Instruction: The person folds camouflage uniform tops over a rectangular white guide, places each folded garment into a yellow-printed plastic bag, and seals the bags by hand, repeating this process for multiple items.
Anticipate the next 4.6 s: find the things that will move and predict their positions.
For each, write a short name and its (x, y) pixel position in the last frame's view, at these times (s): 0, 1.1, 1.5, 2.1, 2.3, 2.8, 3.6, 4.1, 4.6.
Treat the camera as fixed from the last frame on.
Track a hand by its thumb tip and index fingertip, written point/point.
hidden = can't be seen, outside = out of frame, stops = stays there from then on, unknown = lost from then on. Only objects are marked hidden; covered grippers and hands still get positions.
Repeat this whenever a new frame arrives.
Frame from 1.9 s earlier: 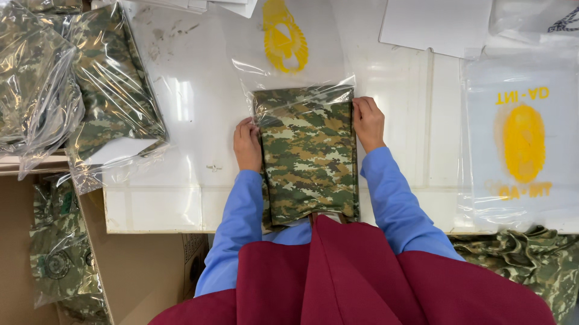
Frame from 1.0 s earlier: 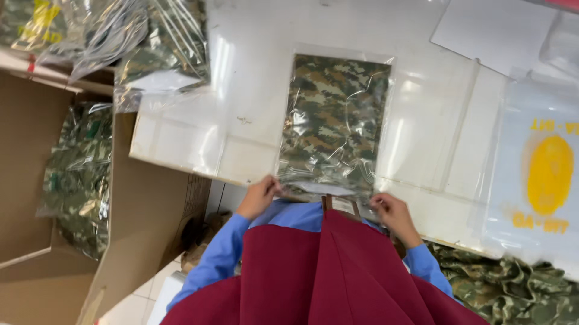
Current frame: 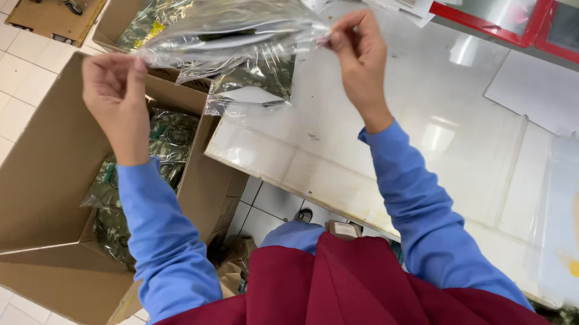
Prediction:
camouflage shirt: hidden outside outside outside outside outside outside outside (542, 180)
left hand: (141, 57)/(128, 62) (351, 236)/(355, 216) (397, 278)/(400, 256) (437, 298)/(442, 279) (469, 310)/(480, 292) (447, 321)/(455, 304) outside (457, 243)/(465, 236) (364, 126)/(356, 120)
right hand: (333, 31)/(337, 31) (410, 276)/(414, 272) outside outside outside outside outside outside outside

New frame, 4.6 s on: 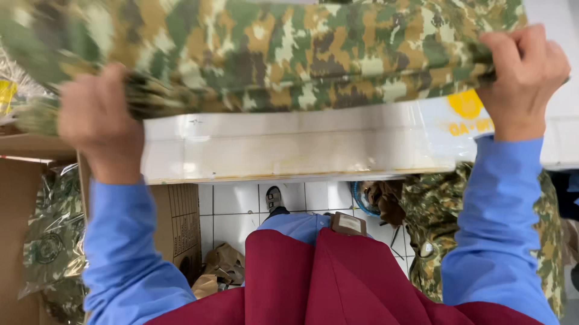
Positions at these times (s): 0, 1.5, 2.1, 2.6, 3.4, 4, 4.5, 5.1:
camouflage shirt: (289, 54) (260, 80) (260, 80) (260, 80) (303, 81) (289, 55) (312, 74) (310, 70)
white cardboard guide: hidden outside (306, 65) (244, 92) (239, 95) (239, 97) (250, 71) (247, 54)
left hand: (121, 75)/(124, 74) (201, 123)/(186, 109) (198, 108)/(184, 94) (195, 162)/(169, 171) (232, 184)/(223, 186) (199, 133)/(211, 144) (222, 91)/(216, 86) (210, 84)/(208, 85)
right hand: (476, 40)/(483, 45) outside (340, 108)/(349, 96) (292, 114)/(299, 103) (285, 106)/(293, 111) (288, 112)/(282, 101) (341, 136)/(339, 117) (400, 82)/(413, 90)

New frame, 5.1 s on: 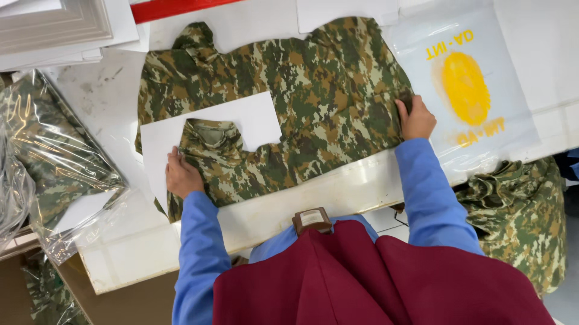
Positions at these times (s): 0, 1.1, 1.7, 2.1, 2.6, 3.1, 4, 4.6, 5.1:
camouflage shirt: (294, 113) (301, 126) (300, 157) (302, 155) (304, 154) (330, 126) (331, 135) (328, 137) (327, 131)
white cardboard guide: (217, 117) (171, 186) (171, 186) (171, 186) (171, 186) (195, 160) (202, 150) stops
left hand: (182, 156)/(180, 158) (177, 106)/(174, 97) (184, 200)/(192, 202) (188, 204)/(193, 198) (200, 195)/(203, 189) (229, 168)/(232, 165) (222, 166)/(221, 167) (226, 165)/(220, 169) (225, 159)/(221, 166)
right hand: (397, 100)/(412, 106) (383, 35)/(369, 18) (442, 137)/(438, 132) (420, 91)/(416, 88) (423, 98)/(436, 101) (297, 112)/(294, 108) (230, 175)/(234, 175) outside outside

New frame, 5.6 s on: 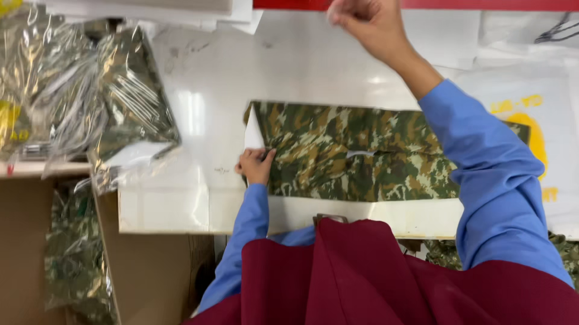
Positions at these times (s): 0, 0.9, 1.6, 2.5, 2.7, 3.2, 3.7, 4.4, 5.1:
camouflage shirt: (380, 152) (383, 149) (382, 153) (384, 150) (383, 150) (385, 151) (385, 145) (368, 148) (290, 152)
white cardboard guide: (253, 134) (253, 134) (253, 134) (253, 134) (253, 134) (253, 134) (253, 134) (231, 145) (288, 173)
small clear clip: hidden (265, 150) (268, 158) (265, 156) (261, 157) (263, 158) (263, 151) (248, 150) hidden
left hand: (274, 154)/(264, 156) (269, 158)/(264, 160) (265, 153)/(263, 156) (267, 160)/(263, 162) (268, 161)/(263, 162) (266, 159)/(262, 160) (264, 154)/(260, 154) (248, 177)/(238, 174) (223, 151)/(209, 136)

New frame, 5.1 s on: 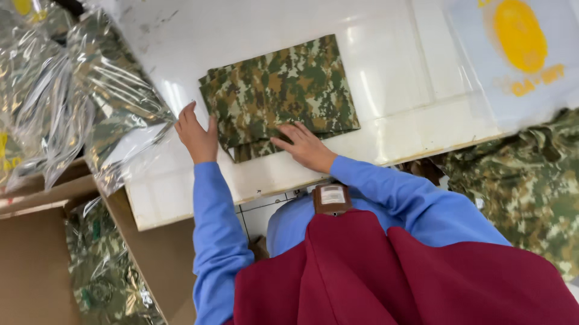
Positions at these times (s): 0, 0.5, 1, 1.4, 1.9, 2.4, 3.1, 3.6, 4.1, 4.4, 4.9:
camouflage shirt: (280, 95) (291, 67) (301, 85) stops
white cardboard guide: (288, 123) (329, 131) (365, 126) (365, 126) (365, 126) (365, 126) hidden hidden hidden hidden hidden
yellow-printed plastic bag: (518, 41) (518, 41) (527, 25) (522, 24) (525, 14) outside (319, 45) outside (340, 31) (343, 58) (347, 62)
yellow-printed plastic bag: hidden hidden hidden hidden hidden outside outside (510, 30) stops
left hand: (214, 116)/(196, 103) (272, 123)/(242, 108) (301, 141)/(269, 124) (324, 117)/(296, 96) (325, 113)/(298, 92) (379, 85)/(362, 48) (260, 57)/(257, 45) (322, 57)/(336, 47) (318, 105)/(309, 101) (319, 130)/(300, 122) (324, 112)/(315, 125)
right hand: (284, 146)/(269, 139) (390, 104)/(401, 85) (470, 41)/(480, 32) (450, 46)/(463, 36) (503, 4)/(498, 8) outside outside (434, 18)/(376, 3) (324, 120)/(309, 106) (316, 130)/(311, 121) (323, 125)/(324, 119)

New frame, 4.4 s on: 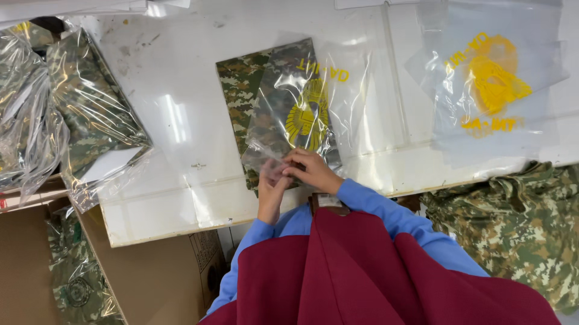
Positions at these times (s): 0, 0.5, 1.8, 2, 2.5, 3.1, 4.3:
camouflage shirt: (271, 108) (271, 108) (271, 108) (271, 108) (271, 108) (271, 108) (286, 135)
yellow-printed plastic bag: (309, 113) (312, 119) (216, 18) (215, 35) (234, 22) (220, 27) (246, 24)
left hand: (286, 174)/(271, 160) (293, 155)/(284, 167) (183, 125)/(157, 100) (218, 132)/(181, 108) (209, 53)/(185, 36) (224, 106)/(210, 99) (316, 73)/(319, 69)
right hand: (285, 171)/(281, 162) (292, 168)/(293, 162) (324, 57)/(324, 28) (311, 80)/(331, 43) (284, 24)/(290, 0) (296, 50)/(304, 28) (316, 72)/(325, 57)

